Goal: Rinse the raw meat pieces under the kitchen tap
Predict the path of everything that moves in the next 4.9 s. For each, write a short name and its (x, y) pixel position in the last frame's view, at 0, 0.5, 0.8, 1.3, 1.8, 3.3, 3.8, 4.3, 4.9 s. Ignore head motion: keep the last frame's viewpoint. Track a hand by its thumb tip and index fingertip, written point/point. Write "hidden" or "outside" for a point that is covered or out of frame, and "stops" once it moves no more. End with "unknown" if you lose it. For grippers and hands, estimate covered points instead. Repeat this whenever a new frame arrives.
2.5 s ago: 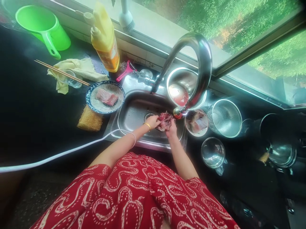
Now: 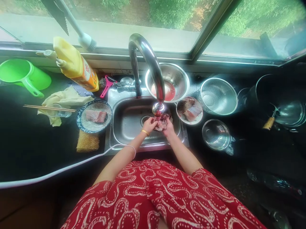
left hand: (156, 122)/(156, 121) (155, 122)/(155, 123) (153, 122)/(154, 122) (144, 119)/(143, 120) (156, 122)/(154, 124) (155, 126)/(156, 127) (150, 123)/(150, 126) unknown

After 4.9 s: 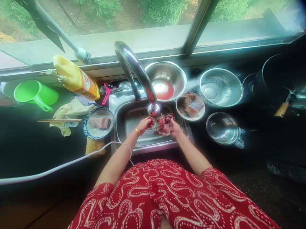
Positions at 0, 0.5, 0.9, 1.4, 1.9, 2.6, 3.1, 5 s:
raw split fish head: (164, 125) (162, 127) (160, 127) (161, 125) (156, 127) (155, 130) stops
dark red gill scrap: (151, 121) (149, 119) (140, 120) (137, 120) stops
left hand: (152, 121)/(152, 121) (148, 122)/(150, 122) (143, 123)/(143, 119) (154, 126)/(155, 124) (153, 125)/(152, 120) (152, 125)/(151, 124) (152, 125)/(152, 125) unknown
right hand: (170, 119)/(166, 119) (166, 120)/(162, 120) (165, 120)/(160, 120) (168, 118)/(161, 117) (158, 120)/(155, 121) (154, 122)/(154, 124) (155, 123)/(154, 125) (155, 121)/(157, 117)

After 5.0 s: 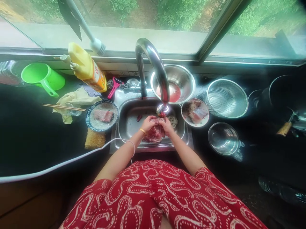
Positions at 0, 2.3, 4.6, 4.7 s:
raw split fish head: (155, 132) (161, 134) (154, 130) (154, 129)

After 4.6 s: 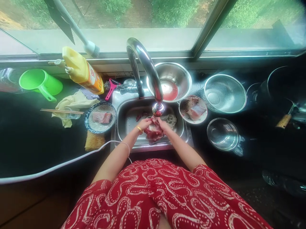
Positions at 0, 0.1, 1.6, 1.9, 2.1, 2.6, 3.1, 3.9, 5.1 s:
raw split fish head: (153, 129) (153, 128) (156, 119) (158, 121) (157, 123) (159, 120) (162, 117) (161, 116) (147, 123)
left hand: (154, 121)/(154, 122) (153, 121)/(153, 121) (150, 110)/(159, 112) (151, 111)/(156, 111) (154, 113)/(155, 113) (159, 131)/(164, 127) (159, 117)/(158, 119) (159, 122)/(154, 117) (142, 123)/(142, 122)
right hand: (157, 116)/(154, 122) (157, 116)/(153, 119) (160, 121)/(158, 118) (164, 119)/(162, 120) (164, 119)/(165, 116) (167, 113)/(159, 115) (161, 119)/(161, 117) (162, 117)/(160, 114) (148, 125)/(145, 124)

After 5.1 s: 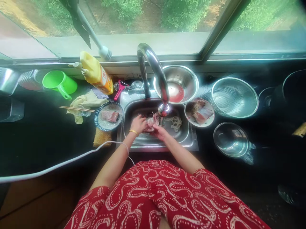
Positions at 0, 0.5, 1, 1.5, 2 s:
raw split fish head: (152, 123) (161, 129) (162, 125) (164, 128) (141, 124)
left hand: (147, 123)/(147, 122) (163, 120)/(164, 121) (163, 122)/(164, 122) (159, 131)/(161, 133) (132, 128)/(137, 128)
right hand: (152, 125)/(150, 125) (161, 122)/(159, 119) unknown

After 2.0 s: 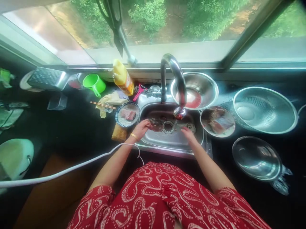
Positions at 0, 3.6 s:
raw split fish head: (155, 125) (125, 115)
pile of raw fish pieces: (220, 120) (173, 127)
left hand: (147, 127)/(151, 128) (172, 127)/(170, 125)
right hand: (181, 130)/(180, 127) (175, 126)/(174, 121)

